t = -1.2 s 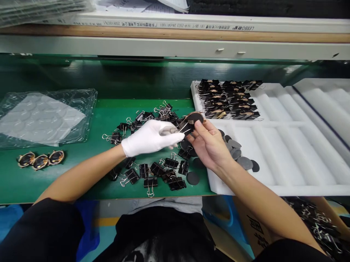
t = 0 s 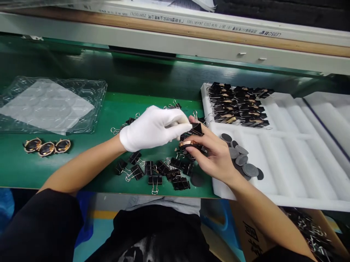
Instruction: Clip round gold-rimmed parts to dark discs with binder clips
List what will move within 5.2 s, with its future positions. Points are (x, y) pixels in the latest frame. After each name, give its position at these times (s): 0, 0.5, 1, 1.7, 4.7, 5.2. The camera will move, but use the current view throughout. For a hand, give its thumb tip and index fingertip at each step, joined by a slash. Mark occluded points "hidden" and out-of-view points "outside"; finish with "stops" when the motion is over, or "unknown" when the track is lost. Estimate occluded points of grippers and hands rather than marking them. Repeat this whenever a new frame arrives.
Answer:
round gold-rimmed part: (189, 144) (193, 146) (202, 140) (204, 144) hidden hidden
dark round disc: (191, 148) (195, 151) (203, 142) (205, 147) hidden hidden
black binder clip: (202, 149) (210, 145) (216, 141) (214, 147) hidden hidden
black binder clip: (192, 131) (190, 136) (193, 140) (195, 146) hidden hidden
round gold-rimmed part: hidden hidden hidden hidden (29, 146) (88, 151)
left hand: (190, 126)/(184, 132) (190, 147)/(174, 132) (186, 141)/(164, 142) (191, 148)/(177, 147) (37, 135)/(29, 137) (97, 154)/(87, 146)
right hand: (187, 148)/(181, 144) (190, 150)/(188, 149) (196, 147)/(197, 142) (198, 151)/(201, 151) unknown

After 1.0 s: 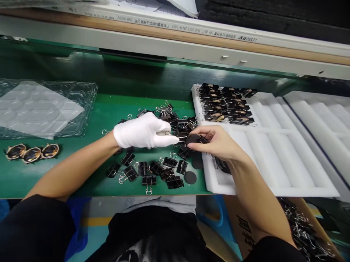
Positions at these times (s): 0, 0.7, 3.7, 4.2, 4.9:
round gold-rimmed part: hidden hidden (13, 153) (79, 155) (131, 124)
left hand: (177, 140)/(156, 141) (182, 146)/(169, 146) (21, 140)/(12, 143) (89, 158)/(77, 150) (140, 137)/(133, 116)
right hand: (187, 145)/(188, 141) (189, 149)/(192, 149) unknown

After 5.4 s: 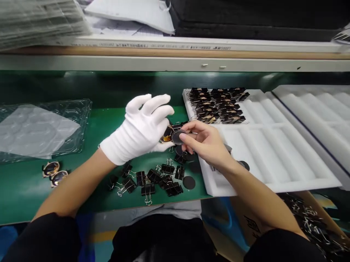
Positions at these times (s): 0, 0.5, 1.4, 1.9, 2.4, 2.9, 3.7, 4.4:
round gold-rimmed part: (168, 134) (177, 137) (189, 140) (194, 129) (203, 119) (197, 126) (193, 128) (188, 142)
dark round disc: (178, 137) (179, 137) (191, 140) (196, 129) (204, 119) (198, 126) (195, 130) (189, 144)
black binder clip: hidden hidden hidden hidden hidden (172, 105) (182, 130) (180, 142)
left hand: (173, 136)/(164, 130) (182, 147)/(178, 126) (120, 130)/(112, 125) (134, 136)/(138, 133) (145, 103)/(146, 104) (173, 99)/(168, 107) (154, 210)/(150, 184) (171, 143)/(162, 138)
right hand: (178, 136)/(182, 133) (177, 137)/(180, 130) (189, 139)/(187, 137) (194, 127)/(192, 126) (203, 120)/(203, 118) (199, 125)/(195, 122) (193, 130)/(192, 126) (187, 144)/(183, 141)

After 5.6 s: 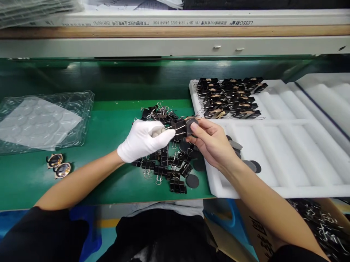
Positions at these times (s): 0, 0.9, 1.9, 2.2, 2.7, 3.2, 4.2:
round gold-rimmed part: (191, 125) (206, 119) (185, 148) (186, 143) (197, 137) (195, 146) (190, 138)
dark round disc: (192, 127) (209, 119) (186, 150) (188, 144) (198, 137) (195, 148) (190, 143)
black binder clip: (180, 129) (204, 131) hidden hidden (211, 138) (204, 147) (202, 140)
black binder clip: hidden (152, 142) (177, 141) (172, 137) (182, 142) (185, 150) (178, 138)
left hand: (174, 131)/(153, 144) (147, 149)/(134, 152) (179, 153)/(152, 149) (173, 143)/(150, 147) (171, 143)/(149, 147) (173, 151)/(154, 155) (180, 145)/(175, 146)
right hand: (190, 124)/(188, 123) (209, 113)/(203, 121) (177, 157)/(176, 154) (181, 144)/(180, 144) (191, 148)/(192, 143) (186, 157)/(189, 154) (189, 150)/(185, 130)

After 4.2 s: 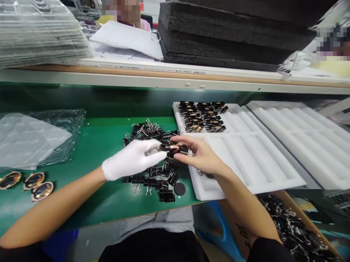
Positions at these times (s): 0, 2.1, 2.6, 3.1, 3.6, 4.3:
round gold-rimmed part: hidden (46, 195) (82, 187) (84, 187) (124, 167) (164, 146)
round gold-rimmed part: hidden (36, 183) (81, 174) (88, 168) stops
round gold-rimmed part: hidden (4, 184) (58, 171) (75, 163) stops
left hand: (168, 154)/(163, 155) (41, 183)/(22, 174) (94, 185)/(83, 167) (89, 191)/(77, 172) (128, 172)/(123, 142) (166, 152)/(169, 127)

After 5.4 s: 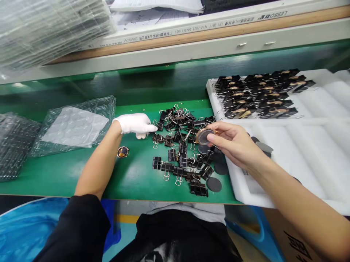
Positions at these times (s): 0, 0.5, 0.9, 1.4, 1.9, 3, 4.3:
round gold-rimmed part: (204, 137) (194, 164) (197, 149) (203, 143) (211, 132) (241, 121) (214, 137)
dark round disc: (206, 137) (197, 165) (199, 152) (205, 144) (211, 134) (244, 121) (215, 140)
black binder clip: (159, 126) (182, 149) (194, 138) (193, 134) (197, 138) (235, 133) hidden
black binder clip: hidden hidden hidden hidden hidden (193, 139) (202, 134)
left hand: (158, 129)/(144, 136) (190, 156)/(169, 151) (190, 140)/(168, 147) (192, 140)/(168, 144) (195, 147)/(174, 154) (190, 140)/(174, 149) (199, 135)/(178, 141)
right hand: (205, 135)/(205, 133) (198, 168)/(193, 161) (200, 155)/(199, 147) (204, 144)/(201, 138) (210, 136)/(207, 130) (237, 118)/(230, 122) (207, 144)/(206, 140)

